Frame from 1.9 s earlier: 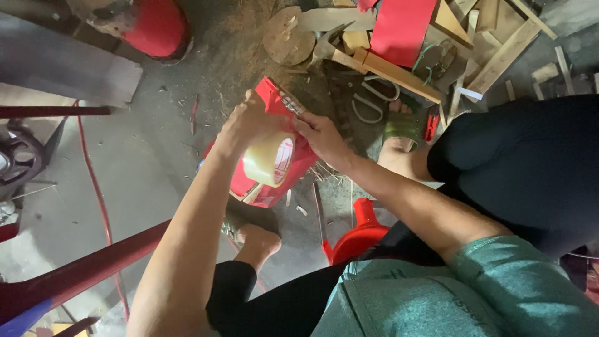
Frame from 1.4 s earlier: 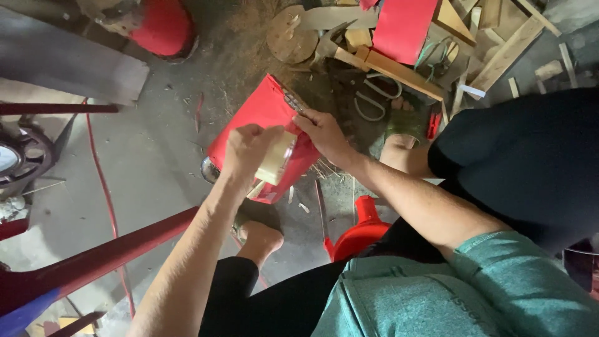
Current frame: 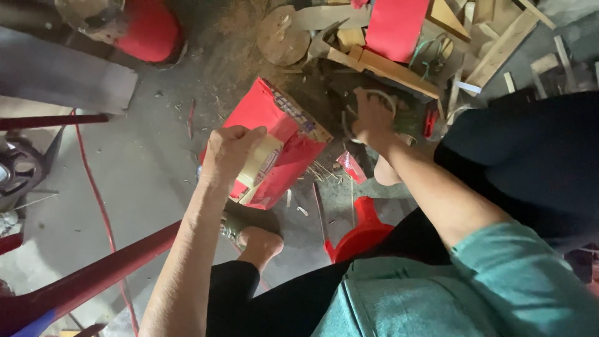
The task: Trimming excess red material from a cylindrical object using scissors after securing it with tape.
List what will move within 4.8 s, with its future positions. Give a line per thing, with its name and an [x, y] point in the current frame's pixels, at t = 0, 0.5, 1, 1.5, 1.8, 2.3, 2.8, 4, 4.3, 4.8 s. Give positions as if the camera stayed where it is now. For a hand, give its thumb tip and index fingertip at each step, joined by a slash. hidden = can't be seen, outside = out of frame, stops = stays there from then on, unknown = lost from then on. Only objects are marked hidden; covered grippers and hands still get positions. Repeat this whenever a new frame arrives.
roll of clear tape: [259, 161] [257, 158] [261, 162] [264, 166] [264, 166] [266, 177] [199, 242] [207, 210] [205, 224] [205, 224]
scissors with pale green handles: [360, 110] [366, 194] [331, 181] [318, 174] [316, 173] [320, 170] [308, 204] [336, 124] stops
red-wrapped wooden cylinder: [271, 140] [271, 140] [271, 140] [271, 140] [271, 140] [271, 140] [271, 140] [265, 142] [263, 145] [259, 146]
left hand: [261, 135]/[257, 147] [261, 124]/[255, 139] [266, 131]/[261, 143] [265, 135]/[262, 147] [262, 139]/[260, 151] [263, 149]/[261, 159] [206, 215]/[205, 221] [218, 205]/[223, 211] [215, 199]/[216, 197] [250, 191]/[188, 175]
right hand: [359, 121]/[358, 91] [342, 173]/[341, 206] [320, 175]/[315, 182] [309, 169]/[307, 182] [305, 168]/[318, 188] [307, 170]/[326, 184] [297, 214]/[296, 190] [223, 91]/[244, 91] [226, 107]/[250, 102] [230, 155]/[223, 128]

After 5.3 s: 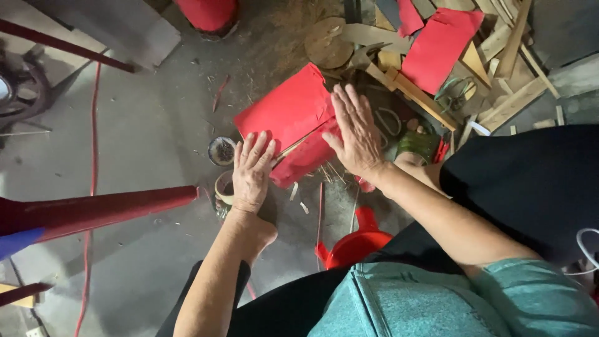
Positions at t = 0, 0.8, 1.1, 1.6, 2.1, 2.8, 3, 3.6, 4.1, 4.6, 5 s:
red sheet with fringed end: [441, 50] [441, 50] [441, 50] [441, 50] [441, 50] [441, 50] [441, 50] [441, 50] [441, 50] [430, 41] [371, 17]
left hand: [276, 161]/[275, 142] [276, 162]/[276, 143] [276, 162]/[277, 144] [299, 170]/[277, 141] [295, 177]/[281, 177] [277, 166]/[273, 167] [270, 159]/[244, 155] [255, 143]/[251, 145] [247, 147]/[258, 149] [243, 141]/[250, 138] [246, 145]/[254, 140]
right hand: [320, 133]/[332, 95] [297, 160]/[309, 116] [300, 143]/[310, 103] [320, 87]/[323, 91] [319, 94]/[325, 95] [273, 133]/[267, 106] [273, 132]/[267, 107] [270, 143]/[270, 104] [438, 33]/[466, 35] [438, 50]/[444, 44] outside

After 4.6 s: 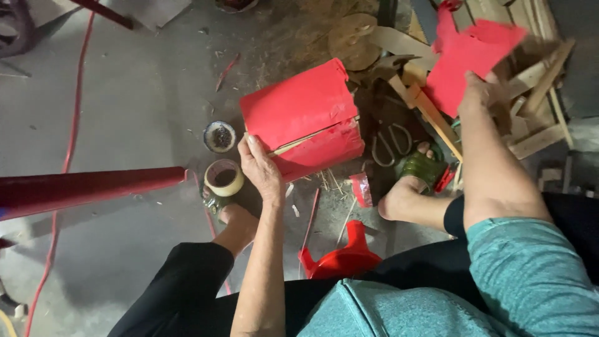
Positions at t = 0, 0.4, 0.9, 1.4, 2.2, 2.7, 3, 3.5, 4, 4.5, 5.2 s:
scissors with pale green handles: [388, 139] [388, 139] [388, 139] [388, 139] [388, 139] [388, 139] [388, 139] [388, 139] [383, 143] [402, 135] [439, 157]
red-wrapped wooden cylinder: [302, 122] [303, 127] [306, 140] [306, 151] [322, 159] stops
red sheet with fringed end: [468, 64] [428, 32] [351, 75] [365, 80] [318, 148] [196, 113] [162, 138] [219, 127] [244, 117] [148, 128] [248, 120]
left hand: [249, 140]/[256, 135] [252, 145]/[261, 139] [256, 151]/[260, 140] [249, 171]/[238, 153] [301, 177]/[295, 185] [211, 161]/[211, 164] [205, 173]/[195, 167] [245, 160]/[226, 150] [260, 156]/[247, 143] [202, 166]/[184, 154] [264, 164]/[253, 153]
right hand: [471, 72]/[478, 67] outside [369, 78]/[373, 52] [378, 88]/[378, 61] [345, 136]/[359, 144] [366, 118]/[355, 114] [382, 109]/[371, 102] [386, 137]/[398, 122] [388, 153]/[400, 122] [402, 124]/[407, 121] [433, 158]/[420, 140]

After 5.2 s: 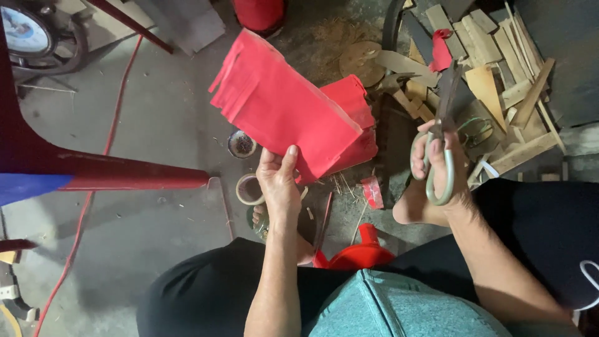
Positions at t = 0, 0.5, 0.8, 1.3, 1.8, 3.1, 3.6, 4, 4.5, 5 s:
scissors with pale green handles: [439, 140] [433, 143] [442, 138] [458, 140] [478, 142] [404, 157] [401, 157] [401, 157] [392, 167] [397, 154]
red sheet with fringed end: [284, 108] [313, 111] [334, 126] [377, 172] [396, 161] [341, 162] [340, 162] [339, 160] [336, 165] [338, 160]
left hand: [292, 149]/[283, 141] [310, 147]/[305, 138] [319, 157]/[316, 149] [349, 185]/[354, 179] [361, 193]/[356, 185] [301, 161]/[293, 163] [299, 160]/[290, 162] stops
right hand: [434, 139]/[422, 129] [430, 162]/[417, 124] [439, 149]/[417, 126] [422, 152]/[437, 127] [435, 142]/[458, 120] [374, 163]/[393, 148] [373, 162]/[391, 146] [376, 161]/[393, 144] [376, 171]/[388, 159] [371, 155]/[387, 144]

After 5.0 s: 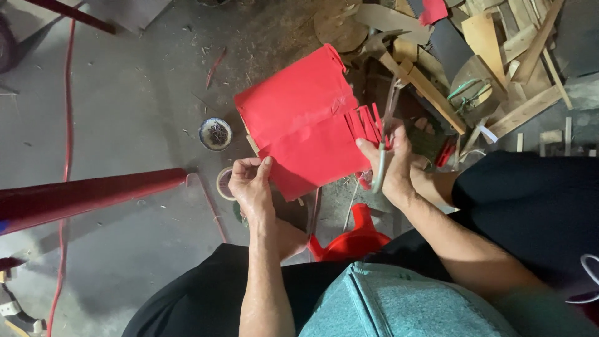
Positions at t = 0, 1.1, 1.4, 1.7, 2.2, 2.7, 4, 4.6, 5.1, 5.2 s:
scissors with pale green handles: [385, 140] [422, 134] [422, 136] [424, 136] [407, 149] [379, 186] [368, 209] [399, 197] [363, 197] [362, 198]
red sheet with fringed end: [318, 152] [327, 143] [328, 146] [327, 146] [307, 162] [207, 160] [244, 137] [240, 128] [251, 127] [250, 125]
left hand: [271, 156]/[262, 162] [284, 171]/[282, 170] [286, 173]/[283, 171] [282, 169]/[279, 167] [368, 190]/[354, 173] [275, 184]/[286, 192] [296, 183]/[280, 166] [275, 179]/[267, 163] [296, 179]/[281, 164] [296, 180]/[281, 163]
right hand: [355, 143]/[373, 128] [383, 136]/[411, 104] [375, 143]/[401, 110] [380, 141]/[401, 116] [368, 160]/[387, 129] [382, 221]/[353, 166] [344, 245]/[343, 207] [425, 220]/[362, 191] [370, 210]/[340, 186] [368, 209]/[340, 186]

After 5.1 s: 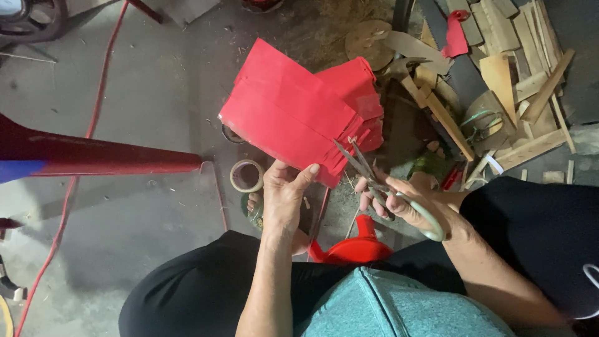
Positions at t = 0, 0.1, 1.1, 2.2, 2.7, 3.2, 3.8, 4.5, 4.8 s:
scissors with pale green handles: [382, 189] [381, 189] [415, 160] [397, 146] [395, 144] [398, 136] [412, 122] [391, 130] [391, 127]
red sheet with fringed end: [290, 110] [290, 108] [350, 162] [333, 151] [333, 151] [332, 149] [348, 132] [332, 142] [331, 142]
left hand: [323, 164]/[311, 149] [322, 164]/[311, 148] [307, 173]/[303, 174] [288, 157]/[276, 155] [289, 151]/[283, 151] [286, 150]/[281, 152] [307, 140]/[303, 137] [288, 146]/[287, 151] [288, 147]/[286, 152]
right hand: [390, 196]/[359, 180] [389, 196]/[359, 180] [386, 175]/[398, 148] [377, 155]/[387, 139] [378, 153]/[388, 135] [372, 139]/[387, 128] [378, 124]/[397, 111] [370, 132]/[385, 116] [373, 128]/[387, 113]

